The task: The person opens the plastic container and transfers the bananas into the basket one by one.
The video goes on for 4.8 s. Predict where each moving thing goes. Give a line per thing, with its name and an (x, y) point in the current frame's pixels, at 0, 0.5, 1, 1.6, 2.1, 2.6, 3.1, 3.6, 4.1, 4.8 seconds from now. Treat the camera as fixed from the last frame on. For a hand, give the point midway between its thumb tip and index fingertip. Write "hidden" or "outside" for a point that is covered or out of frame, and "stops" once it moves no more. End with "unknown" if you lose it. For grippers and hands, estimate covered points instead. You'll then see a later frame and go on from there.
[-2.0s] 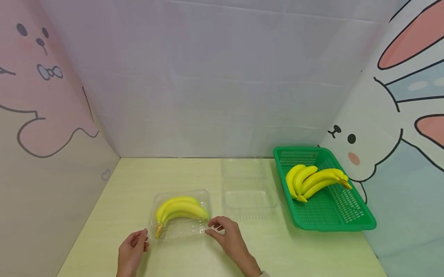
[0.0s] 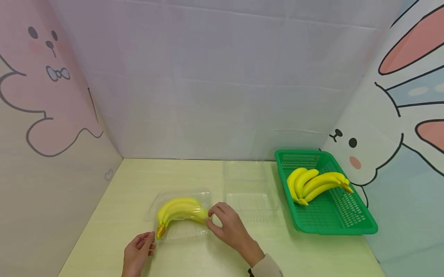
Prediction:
clear plastic clamshell container: (181, 214) (181, 212) (183, 211) (182, 208) (183, 206) stops
right hand: (207, 218) (207, 207) (207, 194) (205, 177) (203, 168) (204, 160) (208, 161) (209, 170) (210, 176) (210, 182)

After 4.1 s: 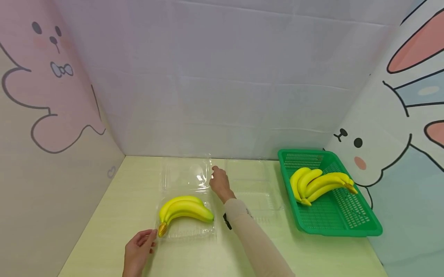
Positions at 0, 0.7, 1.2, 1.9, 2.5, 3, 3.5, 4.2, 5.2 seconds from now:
right hand: (212, 174) (211, 181) (208, 182) (206, 186) (201, 191) (191, 195) (183, 201) (172, 213) (162, 225)

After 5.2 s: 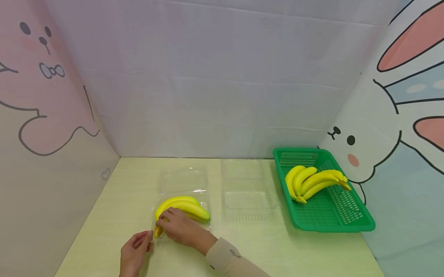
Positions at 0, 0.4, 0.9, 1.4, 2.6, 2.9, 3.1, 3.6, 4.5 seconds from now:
right hand: (158, 226) (155, 228) (153, 230) (152, 229) (156, 220) (157, 218) (158, 217) (161, 214) (177, 197)

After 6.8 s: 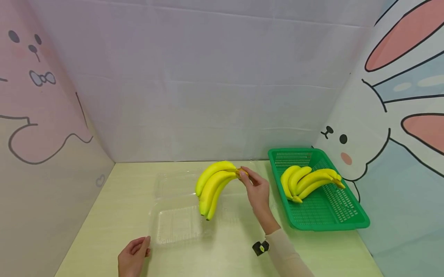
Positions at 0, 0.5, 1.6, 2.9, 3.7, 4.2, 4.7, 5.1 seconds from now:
bunch of three yellow bananas: (212, 183) (223, 179) (258, 173) (305, 179) (319, 194) (316, 200) (316, 207) (316, 209)
right hand: (240, 171) (254, 169) (290, 171) (337, 183) (351, 196) (346, 200) (344, 202) (339, 208)

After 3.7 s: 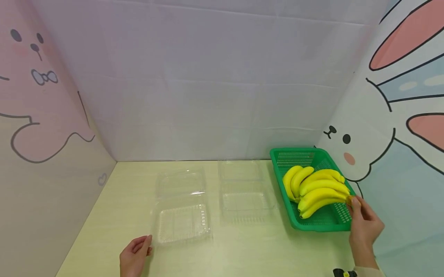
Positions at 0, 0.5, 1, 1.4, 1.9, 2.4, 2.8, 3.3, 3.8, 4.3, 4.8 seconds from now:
clear plastic clamshell container: (182, 207) (181, 207) (181, 207) (181, 207) (181, 206) (181, 207) (181, 206) (181, 206) (182, 203) (182, 199) (184, 196)
bunch of three yellow bananas: (321, 195) (318, 201) (318, 208) stops
left hand: (148, 237) (148, 237) (148, 237) (148, 237) (148, 236) (148, 237) (147, 237) (148, 236) (149, 231) (149, 225) (151, 219)
right hand: (354, 197) (349, 200) (346, 203) (341, 209) (338, 208) (325, 204) (314, 203) (303, 206) (295, 208) (292, 212) (291, 212)

